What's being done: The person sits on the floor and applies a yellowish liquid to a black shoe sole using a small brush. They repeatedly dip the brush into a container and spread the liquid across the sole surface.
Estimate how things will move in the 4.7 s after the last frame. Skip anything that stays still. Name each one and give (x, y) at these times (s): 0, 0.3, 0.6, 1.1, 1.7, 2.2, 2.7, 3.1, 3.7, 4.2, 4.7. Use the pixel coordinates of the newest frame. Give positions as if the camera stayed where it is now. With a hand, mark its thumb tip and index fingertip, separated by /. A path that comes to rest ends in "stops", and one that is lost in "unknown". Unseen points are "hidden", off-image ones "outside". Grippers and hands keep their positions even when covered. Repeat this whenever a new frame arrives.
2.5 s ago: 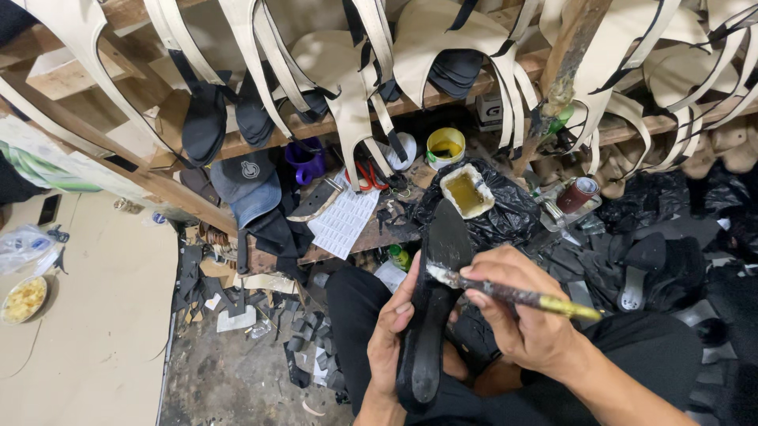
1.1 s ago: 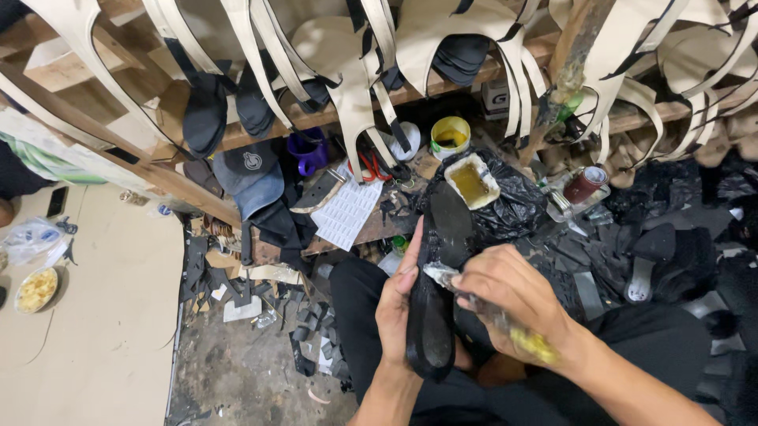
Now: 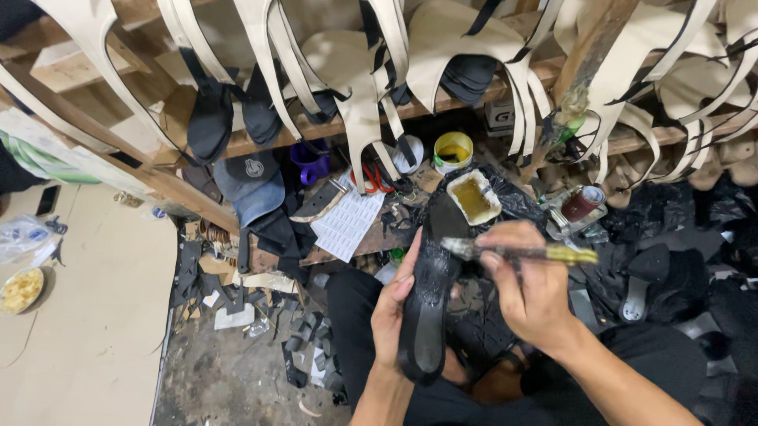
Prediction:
black shoe sole: (431, 288) (404, 288) (402, 298) (415, 287) (447, 263) (455, 263) (449, 262) (451, 266) (450, 260) (456, 254) (459, 254)
small brush with yellow-tipped handle: (519, 252) (520, 179) (497, 191) (503, 192) (511, 308) (527, 287) (510, 310) (523, 302) (510, 324) (519, 303) (511, 332)
left hand: (408, 280)/(426, 229) (381, 277)/(401, 265) (378, 295)/(392, 284) (388, 283)/(406, 259) (422, 262)/(441, 221) (426, 265)/(451, 223) (419, 263)/(444, 222) (424, 263)/(450, 219) (420, 262)/(445, 219) (429, 254)/(454, 211) (431, 252)/(458, 210)
right hand: (476, 264)/(472, 253) (503, 191)/(502, 184) (479, 206)/(488, 199) (496, 202)/(508, 194) (476, 300)/(478, 280) (488, 274)/(491, 258) (473, 314)/(472, 292) (485, 293)/(485, 276) (471, 326)/(469, 303) (480, 306)/(479, 284) (472, 334)/(467, 310)

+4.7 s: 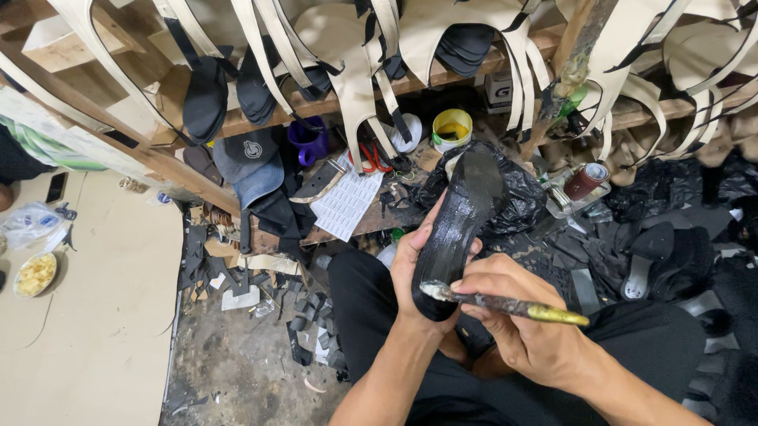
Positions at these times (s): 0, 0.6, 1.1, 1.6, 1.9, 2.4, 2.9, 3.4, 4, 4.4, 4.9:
black shoe sole: (455, 231) (467, 241) (473, 244) (481, 243) (466, 257) (459, 253) (416, 241) (438, 268) (444, 265) (442, 268) (428, 273)
small brush with yellow-tipped handle: (503, 304) (485, 331) (489, 334) (498, 320) (564, 240) (554, 222) (530, 253) (517, 244) (489, 261) (528, 226) (564, 188)
left hand: (427, 228)/(455, 187) (432, 232)/(465, 213) (437, 234)/(467, 224) (447, 238)/(474, 235) (442, 233)/(487, 231) (397, 212)/(461, 215) (368, 215)/(400, 180) (411, 255)/(425, 226) (421, 255)/(436, 227) (408, 245)/(437, 225) (396, 241)/(442, 230)
right hand: (465, 307)/(460, 283) (482, 340)/(454, 302) (465, 357)/(449, 301) (475, 336)/(446, 294) (514, 273)/(496, 258) (556, 230)/(525, 229) (520, 256)/(496, 237) (474, 230)/(486, 209) (456, 241)/(464, 223) (481, 237)/(467, 219) (513, 204)/(508, 190)

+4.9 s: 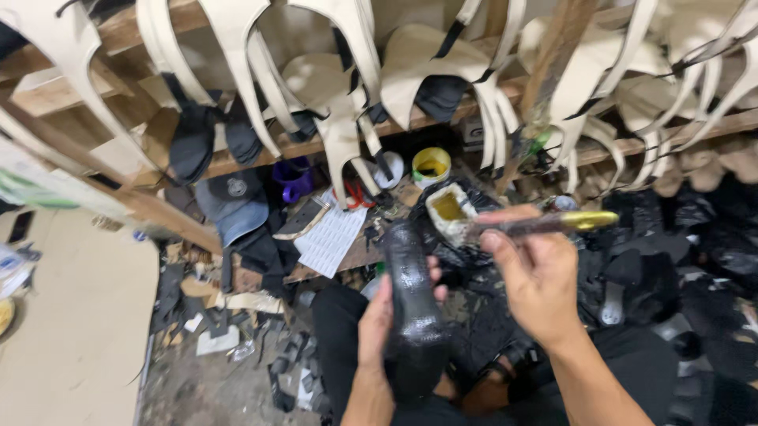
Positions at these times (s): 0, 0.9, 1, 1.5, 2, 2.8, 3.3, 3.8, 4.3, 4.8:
black shoe sole: (412, 308) (415, 314) (419, 315) (423, 310) (418, 307) (420, 302) (429, 307) (427, 310) (420, 303) (424, 299)
small brush with yellow-tipped handle: (533, 225) (567, 183) (578, 156) (567, 175) (550, 197) (560, 180) (569, 165) (570, 198) (580, 126) (554, 210)
left hand: (380, 277)/(424, 265) (390, 289)/(432, 278) (394, 289)/(429, 277) (400, 288)/(427, 272) (395, 288)/(421, 271) (398, 282)/(424, 265) (406, 279)/(435, 265) (406, 280)/(436, 268) (398, 283)/(424, 266) (402, 279)/(429, 266)
right hand: (489, 240)/(483, 227) (548, 174)/(550, 176) (561, 155)/(563, 157) (573, 171)/(552, 172) (523, 202)/(521, 185) (552, 171)/(556, 165) (549, 160)/(543, 155) (580, 187)/(556, 187) (566, 118)/(569, 106) (568, 221)/(550, 196)

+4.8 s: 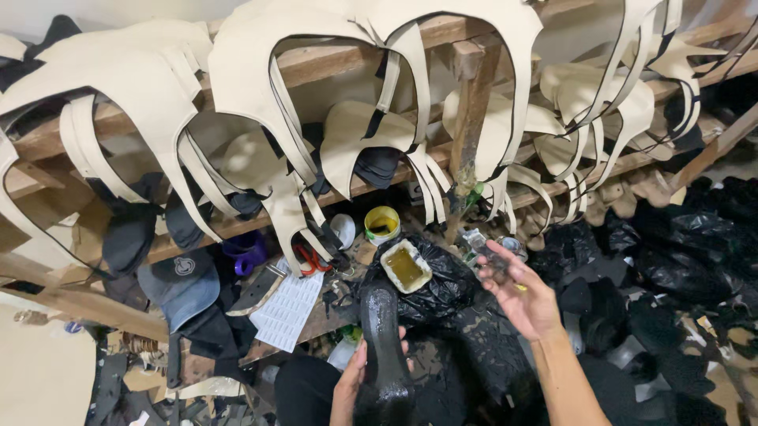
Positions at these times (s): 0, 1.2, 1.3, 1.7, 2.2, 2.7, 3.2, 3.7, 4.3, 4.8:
black shoe sole: (385, 363) (396, 352) (392, 360) (393, 355) (397, 357) stops
small brush with yellow-tipped handle: (494, 259) (494, 184) (502, 172) (487, 159) (489, 172) (494, 176) (486, 156) (490, 191) (497, 239) (489, 187)
left hand: (360, 345)/(386, 327) (370, 338)/(394, 314) (368, 339)/(391, 316) (367, 341)/(391, 315) (373, 337)/(398, 313) stops
right hand: (506, 269)/(488, 245) (497, 193)/(499, 175) (503, 186)/(506, 168) (494, 180)/(493, 176) (495, 184)/(497, 175) (497, 187)/(502, 186) (493, 170)/(497, 167) (496, 194)/(500, 191) (509, 240)/(485, 250) (499, 215)/(497, 187)

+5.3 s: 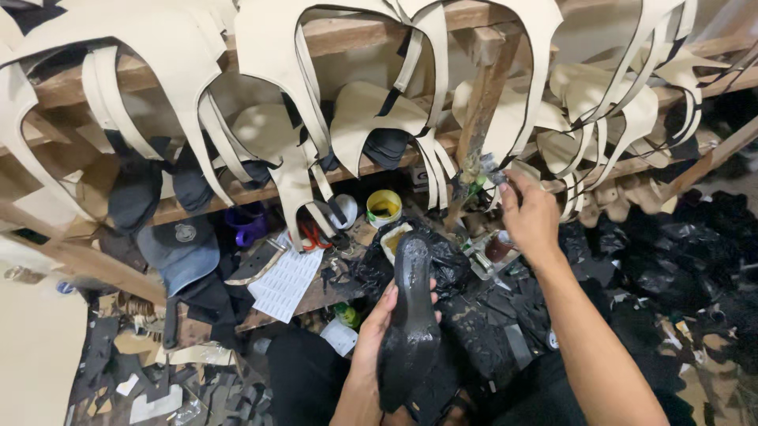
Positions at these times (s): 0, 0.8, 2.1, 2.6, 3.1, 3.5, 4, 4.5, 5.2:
black shoe sole: (410, 319) (416, 317) (437, 334) (431, 335) (428, 334) (421, 332) (440, 329) stops
small brush with yellow-tipped handle: (503, 183) (495, 196) (492, 220) (492, 230) (491, 233) (509, 141) (506, 147) (498, 152) (514, 141)
left hand: (391, 293)/(413, 272) (396, 280)/(421, 266) (415, 315)/(445, 304) (406, 311)/(436, 300) (401, 314)/(433, 298) (395, 313)/(427, 300) (416, 306)/(448, 295) stops
right hand: (502, 185)/(507, 171) (497, 203)/(499, 188) (504, 228)/(507, 226) (499, 247)/(495, 231) (500, 235)/(484, 231) (507, 143)/(508, 160) (510, 156)/(519, 163) (507, 146)/(520, 157) (525, 143)/(531, 139)

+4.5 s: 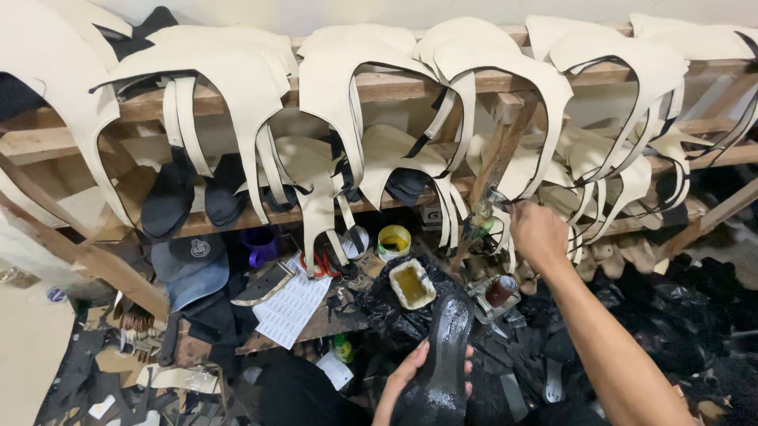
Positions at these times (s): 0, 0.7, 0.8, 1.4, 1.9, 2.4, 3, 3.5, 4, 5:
black shoe sole: (442, 368) (441, 366) (441, 364) (446, 365) (392, 386) (402, 403) (400, 400) (406, 402) (407, 398) (407, 389)
small brush with yellow-tipped handle: (506, 204) (521, 195) (512, 209) (510, 210) (458, 289) (472, 337) (466, 323) (482, 308) (472, 308) (471, 295)
left hand: (419, 343)/(449, 337) (419, 340)/(450, 332) (419, 343)/(450, 331) (424, 338)/(456, 330) (374, 350)/(400, 342) (388, 362)/(418, 361) (387, 364)/(415, 364) (392, 364)/(421, 363) (394, 362)/(422, 363) (394, 357)/(419, 359)
right hand: (514, 199)/(525, 210) (531, 198)/(536, 195) (518, 204)/(524, 209) (514, 207)/(511, 216) (457, 297)/(458, 284) (472, 342)/(467, 331) (464, 330)/(469, 318) (490, 308)/(487, 302) (477, 304)/(468, 306) (472, 298)/(462, 292)

